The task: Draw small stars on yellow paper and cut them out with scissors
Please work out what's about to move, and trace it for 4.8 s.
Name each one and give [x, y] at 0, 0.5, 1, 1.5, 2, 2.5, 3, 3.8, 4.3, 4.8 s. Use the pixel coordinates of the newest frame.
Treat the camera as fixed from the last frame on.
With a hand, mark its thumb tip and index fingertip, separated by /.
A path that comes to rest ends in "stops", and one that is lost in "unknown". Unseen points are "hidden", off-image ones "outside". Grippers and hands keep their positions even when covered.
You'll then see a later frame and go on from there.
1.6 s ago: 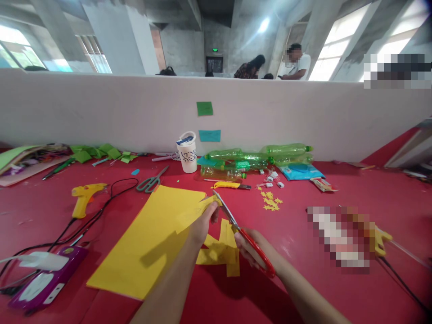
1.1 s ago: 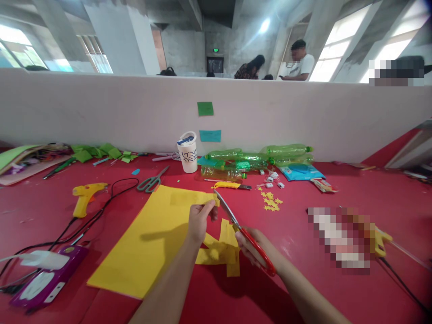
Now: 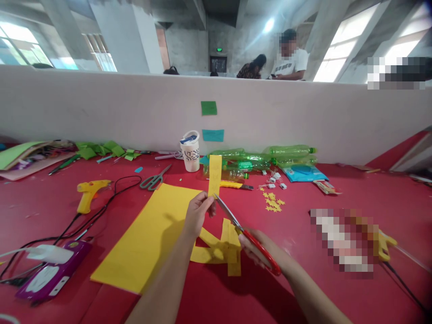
yellow paper strip: [215, 176] [216, 177] [216, 178] [217, 178] [215, 179] [208, 179] [199, 182] [199, 185] [200, 185] [214, 179]

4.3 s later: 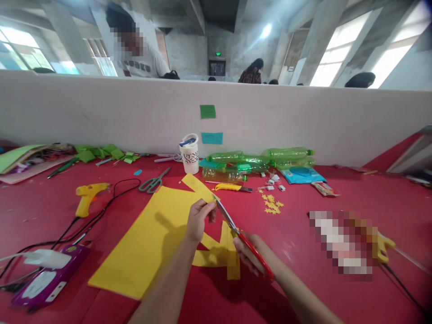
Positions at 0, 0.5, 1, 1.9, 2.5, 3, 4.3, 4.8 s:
yellow paper strip: [199, 188] [212, 182] [218, 183] [224, 193] [218, 197] [226, 195] [227, 196] [221, 187]
right hand: [217, 239]/[225, 252] [218, 246]/[230, 252] [222, 246]/[231, 252] [221, 248]/[231, 253] [222, 241]/[232, 251] [222, 243]/[232, 251] [223, 244]/[232, 250] [223, 239]/[228, 253]

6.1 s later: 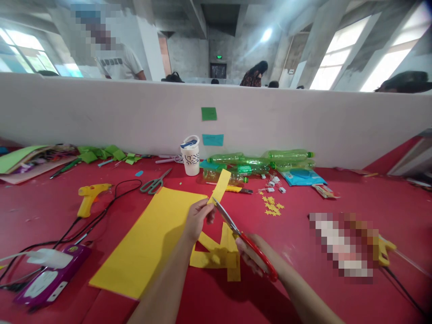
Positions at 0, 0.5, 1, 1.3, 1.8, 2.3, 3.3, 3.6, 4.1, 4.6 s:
yellow paper strip: [220, 187] [213, 194] [217, 195] [216, 196] [227, 203] [230, 206] [234, 205] [232, 217] stops
left hand: [198, 205]/[200, 214] [196, 203]/[199, 210] [195, 204]/[195, 212] [192, 201]/[194, 201] [192, 204]/[190, 213] [195, 207]/[193, 215] [200, 206]/[202, 209] stops

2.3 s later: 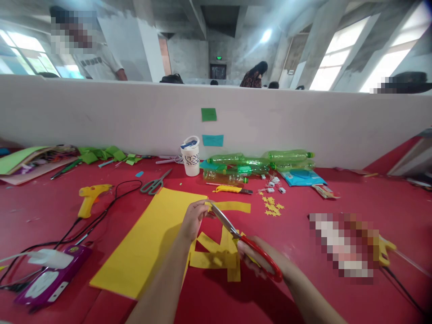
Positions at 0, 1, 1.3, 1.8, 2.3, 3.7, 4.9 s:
yellow paper strip: [229, 206] [234, 205] [232, 217] [232, 218] [232, 218] [231, 216] [227, 203]
left hand: [194, 207]/[193, 215] [200, 206]/[202, 210] [198, 204]/[201, 207] [198, 204]/[201, 208] [198, 205]/[200, 209] [197, 205]/[196, 208] [199, 206]/[198, 212]

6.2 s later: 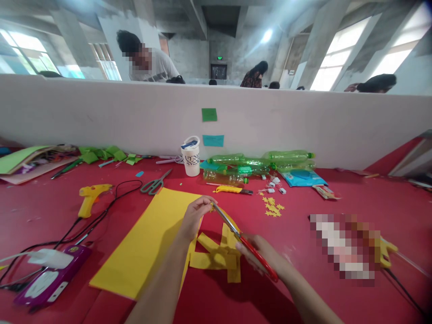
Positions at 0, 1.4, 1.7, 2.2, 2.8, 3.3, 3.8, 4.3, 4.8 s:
yellow paper strip: [227, 219] [211, 211] [210, 213] [207, 216] [206, 217] [206, 217] [205, 217] [217, 223] [219, 218]

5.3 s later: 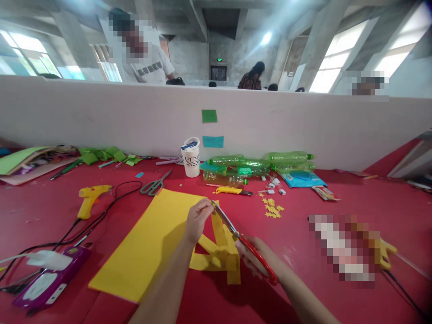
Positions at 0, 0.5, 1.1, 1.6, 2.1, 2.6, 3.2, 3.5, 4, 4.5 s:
red-handled scissors: [241, 238] [249, 231] [254, 220] [267, 205] [250, 221] [255, 226] [245, 236] [245, 236] stops
yellow paper strip: [219, 227] [218, 231] [237, 253] [232, 240] [237, 244] [227, 229] [216, 212] stops
small yellow paper star: hidden hidden [244, 230] [250, 224] [256, 218] stops
left hand: [199, 207]/[200, 216] [202, 210]/[203, 219] [225, 230]/[224, 237] [220, 228]/[220, 216] [225, 229]/[222, 215] unknown
right hand: [220, 242]/[230, 256] [222, 235]/[231, 244] [233, 224]/[235, 229] [249, 218]/[253, 220] [225, 229]/[232, 234] [231, 234]/[242, 239] [223, 247]/[235, 251] [224, 245]/[234, 251] [222, 240]/[230, 252] [219, 240]/[227, 253]

